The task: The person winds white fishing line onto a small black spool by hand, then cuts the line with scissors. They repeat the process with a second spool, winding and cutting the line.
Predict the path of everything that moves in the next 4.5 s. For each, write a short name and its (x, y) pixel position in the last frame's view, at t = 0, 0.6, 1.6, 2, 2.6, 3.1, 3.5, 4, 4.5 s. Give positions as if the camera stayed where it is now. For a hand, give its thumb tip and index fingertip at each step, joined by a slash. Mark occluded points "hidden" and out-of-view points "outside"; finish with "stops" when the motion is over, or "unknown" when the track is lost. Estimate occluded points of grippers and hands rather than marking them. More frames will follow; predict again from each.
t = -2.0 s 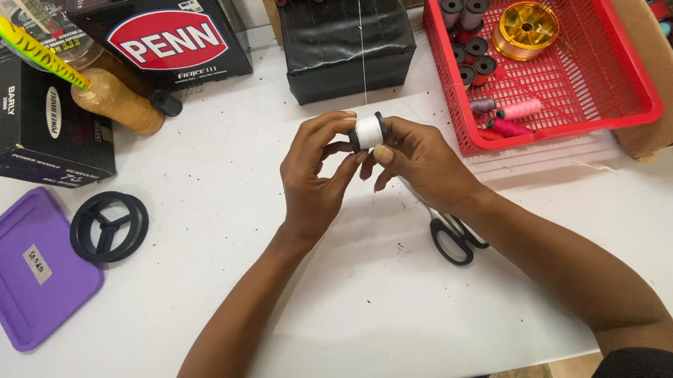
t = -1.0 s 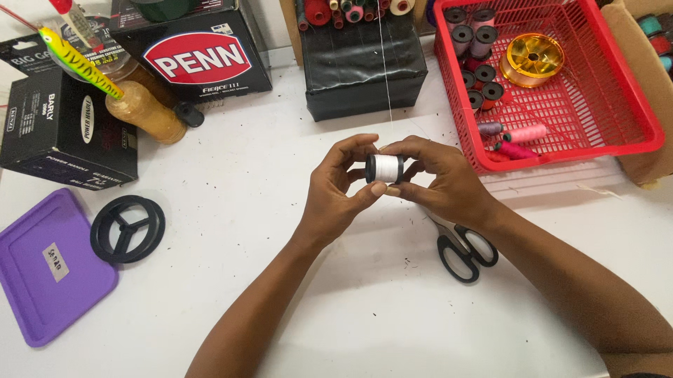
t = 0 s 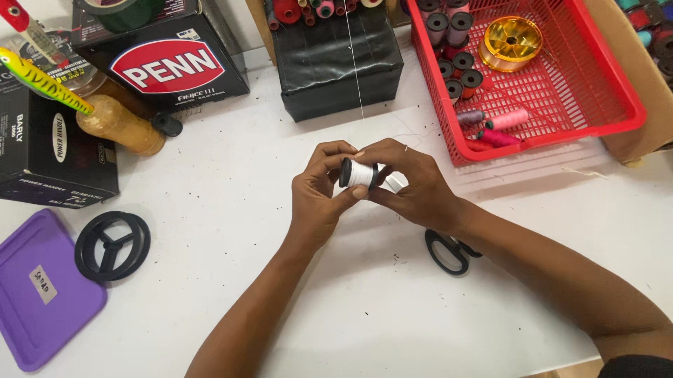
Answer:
small spool full of white line: (360, 174) (351, 174) (335, 188) (332, 197) (325, 199) (326, 197) (330, 200) (333, 202) (335, 202)
black-handled scissors: (440, 237) (440, 237) (429, 217) (431, 216) (418, 228) (418, 227) (422, 233) (417, 225) (429, 218)
strand of white fishing line: (356, 76) (352, 77) (343, 88) (343, 86) (340, 92) (342, 92) (342, 90) (348, 70) (348, 70)
left hand: (369, 190)/(360, 161) (362, 191)/(353, 159) (341, 200)/(336, 182) (343, 207)/(334, 191) (340, 207)/(326, 194) (340, 206)/(326, 193) (344, 209)/(328, 197) (347, 212)/(330, 198) (344, 218)/(327, 176)
right hand: (357, 192)/(357, 157) (384, 179)/(413, 118) (452, 252)/(469, 241) (464, 249)/(458, 245) (442, 272)/(443, 254) (438, 268)/(448, 257) (445, 277)/(447, 261) (437, 265)/(445, 254) (452, 249)/(462, 225)

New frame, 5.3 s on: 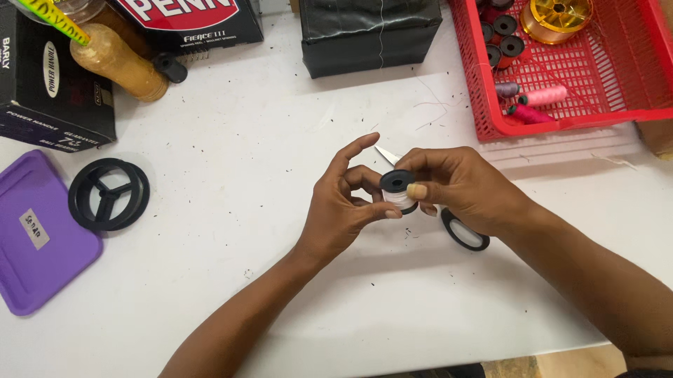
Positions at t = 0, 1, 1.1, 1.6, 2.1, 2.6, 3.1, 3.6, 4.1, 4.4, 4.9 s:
small spool full of white line: (400, 191) (432, 179) (433, 184) (586, 46) (544, 45) (502, 33) (490, 28) stops
small black spool, nearly empty: (170, 68) (170, 68) (170, 68) (170, 68) (170, 68) (170, 68) (170, 68) (224, 83) (298, 103) (346, 98) (352, 98)
left hand: (402, 213)/(371, 138) (395, 188)/(401, 159) (438, 214)/(415, 171) (414, 205)/(423, 183) (380, 180)/(385, 176) (378, 183)/(385, 180) (268, 71)/(254, 52) (164, 75)/(172, 72) (298, 114)/(285, 107) (342, 111)/(321, 69) (349, 111)/(342, 86)
right hand: (404, 188)/(392, 182) (444, 183)/(417, 164) (441, 194)/(417, 167) (571, 70)/(595, 26) (523, 62)/(553, 33) (482, 49)/(520, 28) (482, 125)/(502, 93) (381, 136)/(389, 112) (327, 106)/(322, 71) (356, 97)/(353, 77) (363, 106)/(355, 76)

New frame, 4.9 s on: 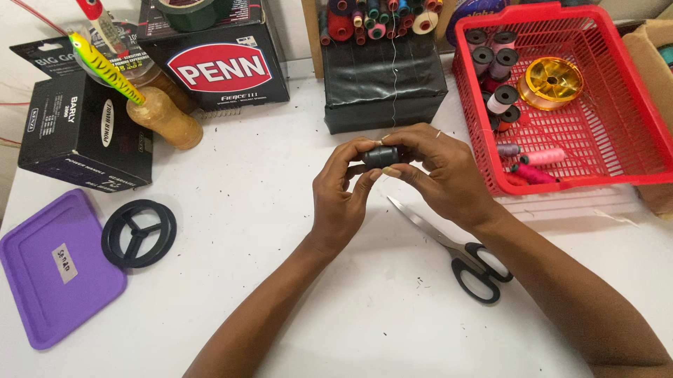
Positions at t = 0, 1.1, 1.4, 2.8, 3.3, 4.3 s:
small black spool, nearly empty: (381, 156) (384, 167) (383, 169) (364, 132) (376, 139) (405, 144)
strand of white fishing line: (395, 73) (395, 73) (395, 73) (396, 79) (407, 84) (404, 91)
left hand: (376, 167)/(370, 146) (385, 179)/(376, 155) (387, 182)/(379, 156) (366, 138)/(356, 122) (382, 148)/(368, 127) (404, 151)/(395, 127)
right hand: (390, 163)/(383, 138) (397, 175)/(394, 145) (393, 177)/(393, 146) (396, 122)/(407, 116) (407, 135)/(407, 127) (410, 171)/(407, 168)

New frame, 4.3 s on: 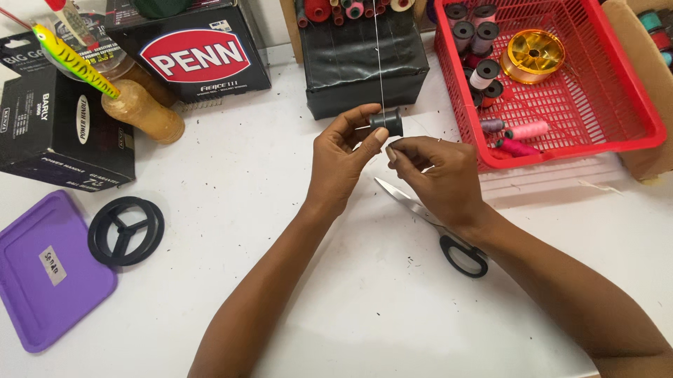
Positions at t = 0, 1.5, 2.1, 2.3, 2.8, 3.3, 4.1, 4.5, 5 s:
small black spool, nearly empty: (386, 123) (387, 140) (385, 132) (386, 130) (388, 134) (390, 135) (394, 130) (411, 123) (412, 133)
strand of white fishing line: (380, 68) (377, 71) (373, 73) (374, 71) (379, 72) (379, 72) (379, 71) (395, 63) (395, 65)
left hand: (386, 132)/(376, 108) (384, 143)/(383, 127) (383, 135)/(376, 120) (388, 139)/(377, 117) (394, 149)/(380, 112) (389, 143)/(385, 113) (398, 147)/(387, 115) (387, 133)/(396, 100) (403, 148)/(402, 109)
right hand: (392, 151)/(390, 148) (386, 119)/(388, 127) (388, 153)/(391, 153) (409, 148)/(408, 138) (410, 132)/(391, 108) (407, 144)/(397, 113) (385, 148)/(409, 111) (391, 143)/(427, 99) (394, 150)/(423, 112)

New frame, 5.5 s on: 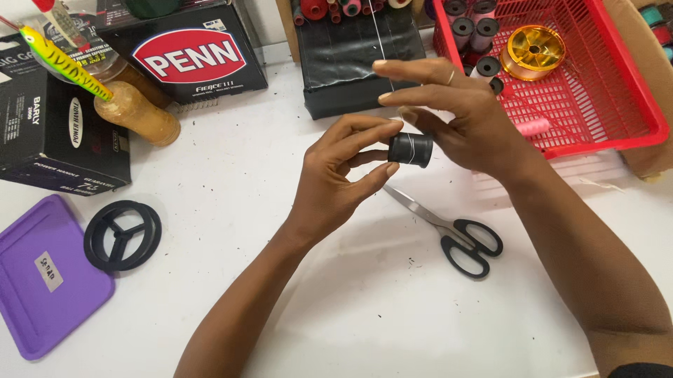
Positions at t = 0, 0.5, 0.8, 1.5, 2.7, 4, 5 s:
black-handled scissors: (442, 226) (442, 226) (441, 225) (493, 202) (509, 202) (447, 239) (447, 239)
small black spool, nearly empty: (410, 149) (387, 129) (393, 130) (387, 127) (403, 140) (408, 145) (400, 141)
strand of white fishing line: (381, 50) (373, 63) (374, 55) (364, 52) (378, 56) (382, 55) (406, 46)
left hand: (396, 165)/(398, 123) (383, 148)/(375, 119) (393, 153)/(382, 119) (383, 146)/(372, 114) (402, 163)/(393, 127) (388, 162)/(390, 120) (392, 159)/(388, 122)
right hand: (402, 110)/(382, 99) (448, 182)/(442, 177) (474, 266)/(473, 233) (485, 259)/(524, 202) (492, 236)/(531, 208) (450, 115)/(434, 89) (402, 152)/(407, 163)

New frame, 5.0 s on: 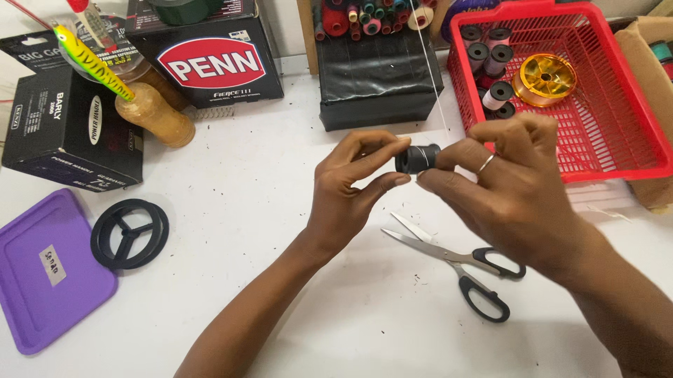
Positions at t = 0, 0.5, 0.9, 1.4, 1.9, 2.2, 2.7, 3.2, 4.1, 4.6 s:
small black spool, nearly empty: (417, 159) (397, 147) (412, 158) (400, 143) (428, 171) (405, 145) (410, 147) (426, 173) (410, 153) (396, 143)
strand of white fishing line: (430, 68) (386, 56) (434, 79) (405, 76) (429, 57) (429, 82) (416, 82) (431, 69) (433, 83) (416, 71)
left hand: (408, 175)/(407, 139) (380, 163)/(374, 125) (401, 173)/(401, 141) (386, 161)/(376, 126) (410, 184)/(408, 148) (392, 161)/(382, 127) (397, 165)/(387, 131) (407, 188)/(406, 156) (397, 171)/(392, 140) (385, 160)/(376, 131)
right hand: (419, 169)/(424, 180) (378, 145)/(370, 124) (410, 166)/(415, 178) (392, 168)/(388, 161) (405, 133)/(417, 130) (407, 178)/(413, 190) (398, 178)/(396, 172) (409, 140)/(415, 139) (410, 198)/(424, 195) (395, 183)/(401, 178)

